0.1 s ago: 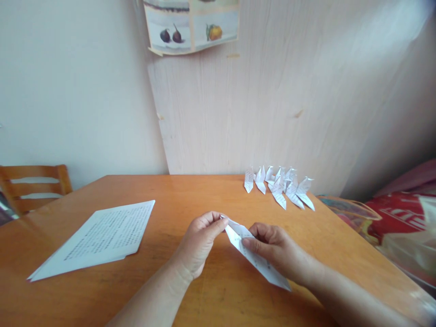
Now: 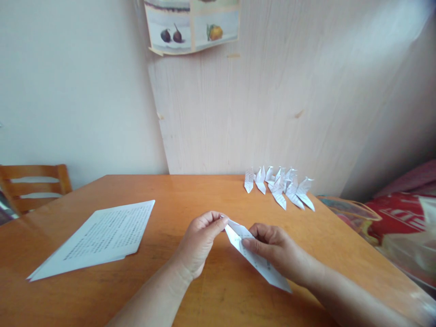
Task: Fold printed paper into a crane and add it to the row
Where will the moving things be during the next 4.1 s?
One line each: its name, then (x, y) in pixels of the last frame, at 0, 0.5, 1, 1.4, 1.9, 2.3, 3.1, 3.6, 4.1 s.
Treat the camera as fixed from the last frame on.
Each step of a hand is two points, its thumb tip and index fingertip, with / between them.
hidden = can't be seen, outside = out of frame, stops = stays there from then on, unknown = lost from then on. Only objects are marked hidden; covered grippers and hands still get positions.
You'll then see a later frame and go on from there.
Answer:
folded white printed paper: (253, 254) (253, 254) (254, 254) (253, 254) (254, 253) (250, 252) (246, 261) (248, 266) (248, 266)
left hand: (229, 219)/(229, 225) (226, 217)/(227, 225) (235, 222)/(237, 230) (230, 219)/(233, 230) (232, 218)/(238, 225) (241, 228)/(242, 230) (240, 246)/(233, 217) (240, 253)/(245, 261) (234, 255)/(240, 258)
right hand: (243, 240)/(250, 248) (243, 240)/(250, 248) (244, 241)/(250, 247) (244, 241)/(250, 248) (244, 239)/(252, 246) (245, 238)/(249, 245) (248, 251)/(248, 244) (252, 251)/(250, 242) (258, 255)/(246, 260)

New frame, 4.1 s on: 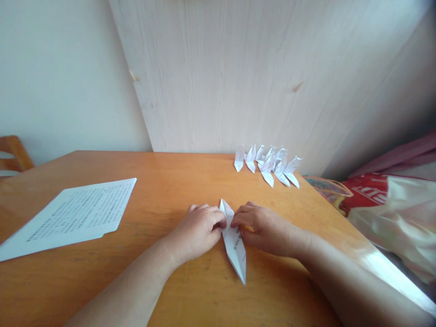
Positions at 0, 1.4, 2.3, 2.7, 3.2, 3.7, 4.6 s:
left hand: (219, 230)/(225, 233) (222, 235)/(225, 234) (224, 228)/(224, 233) (222, 226)/(222, 232) (213, 227)/(224, 225) (226, 225)/(223, 219) (221, 226)/(221, 210)
right hand: (243, 229)/(231, 234) (243, 232)/(235, 235) (240, 229)/(234, 234) (236, 226)/(239, 233) (235, 223)/(238, 228) (234, 222)/(241, 226) (235, 222)/(239, 221)

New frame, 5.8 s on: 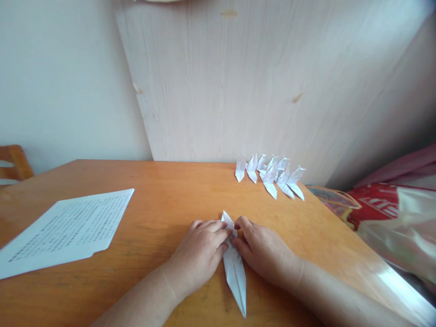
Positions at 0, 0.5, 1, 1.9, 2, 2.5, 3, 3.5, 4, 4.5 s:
left hand: (226, 243)/(236, 239) (229, 243)/(239, 237) (228, 243)/(241, 237) (229, 243)/(233, 234) (229, 243)/(234, 234) (229, 243)/(232, 230) (222, 240)/(231, 226) (216, 239)/(230, 226) (224, 238)/(231, 228) (228, 242)/(231, 230)
right hand: (236, 236)/(238, 236) (240, 236)/(241, 238) (243, 253)/(235, 255) (241, 251)/(232, 245) (240, 253)/(231, 245) (238, 249)/(228, 252) (244, 256)/(229, 259) (245, 259)/(229, 257) (243, 257)/(226, 253) (248, 252)/(234, 250)

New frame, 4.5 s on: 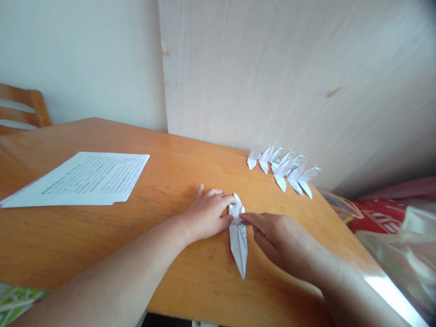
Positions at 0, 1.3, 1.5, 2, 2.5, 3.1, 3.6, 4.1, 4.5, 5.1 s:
folded white printed paper: (238, 233) (237, 230) (236, 230) (236, 229) (235, 231) (240, 217) (238, 217) (247, 187) (255, 192) (255, 206)
left hand: (234, 218)/(239, 209) (234, 217)/(245, 214) (233, 217)/(245, 213) (229, 215)/(241, 206) (227, 214)/(229, 208) (241, 205)/(237, 196) (236, 202)/(237, 193) (232, 190)/(230, 182) (244, 203)/(245, 187) (241, 202)/(252, 190)
right hand: (255, 228)/(241, 225) (255, 244)/(246, 242) (253, 241)/(248, 242) (249, 211)/(247, 213) (245, 214)/(245, 215) (251, 203)/(254, 206) (257, 196)/(255, 198) (248, 205)/(243, 200) (257, 195)/(254, 200) (252, 211)/(243, 209)

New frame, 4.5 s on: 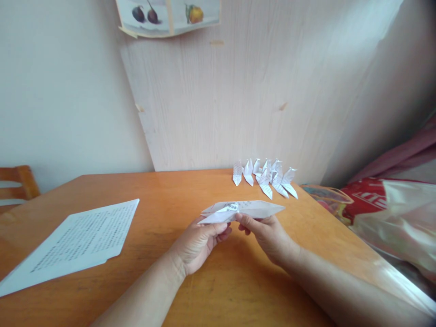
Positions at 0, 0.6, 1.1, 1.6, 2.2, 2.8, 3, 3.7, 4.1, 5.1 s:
folded white printed paper: (237, 212) (240, 225) (235, 246) (233, 253) (230, 233) (231, 230) (230, 230) (230, 231) stops
left hand: (229, 225)/(228, 209) (226, 225)/(233, 211) (220, 235)/(224, 240) (222, 248)/(225, 251) (226, 245)/(229, 251) (226, 237)/(223, 247) (228, 237)/(222, 247) (223, 238)/(220, 244) (222, 238)/(219, 242) (227, 238)/(232, 236)
right hand: (239, 214)/(240, 218) (240, 230)/(232, 230) (241, 237)/(238, 241) (244, 252)/(235, 253) (238, 242)/(241, 249) (237, 237)/(244, 246) (238, 237)/(245, 245) (241, 236)/(245, 245) (240, 236)/(245, 243) (238, 236)/(242, 240)

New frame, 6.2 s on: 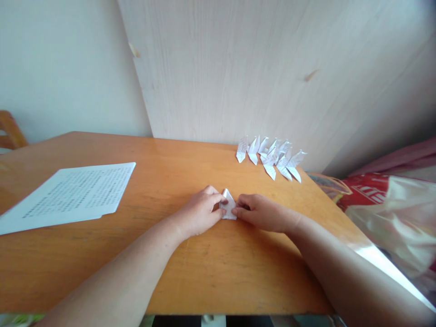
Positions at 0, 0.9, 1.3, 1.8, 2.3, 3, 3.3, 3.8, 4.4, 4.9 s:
folded white printed paper: (228, 206) (227, 203) (227, 203) (229, 206) (228, 227) outside hidden hidden hidden hidden
left hand: (224, 210)/(229, 206) (223, 207)/(230, 205) (225, 207)/(229, 208) (221, 208)/(228, 209) (233, 240)/(231, 235) outside unknown
right hand: (236, 213)/(241, 217) (226, 219)/(238, 218) (224, 219)/(237, 218) (236, 207)/(239, 209) (230, 261)/(227, 243) outside unknown

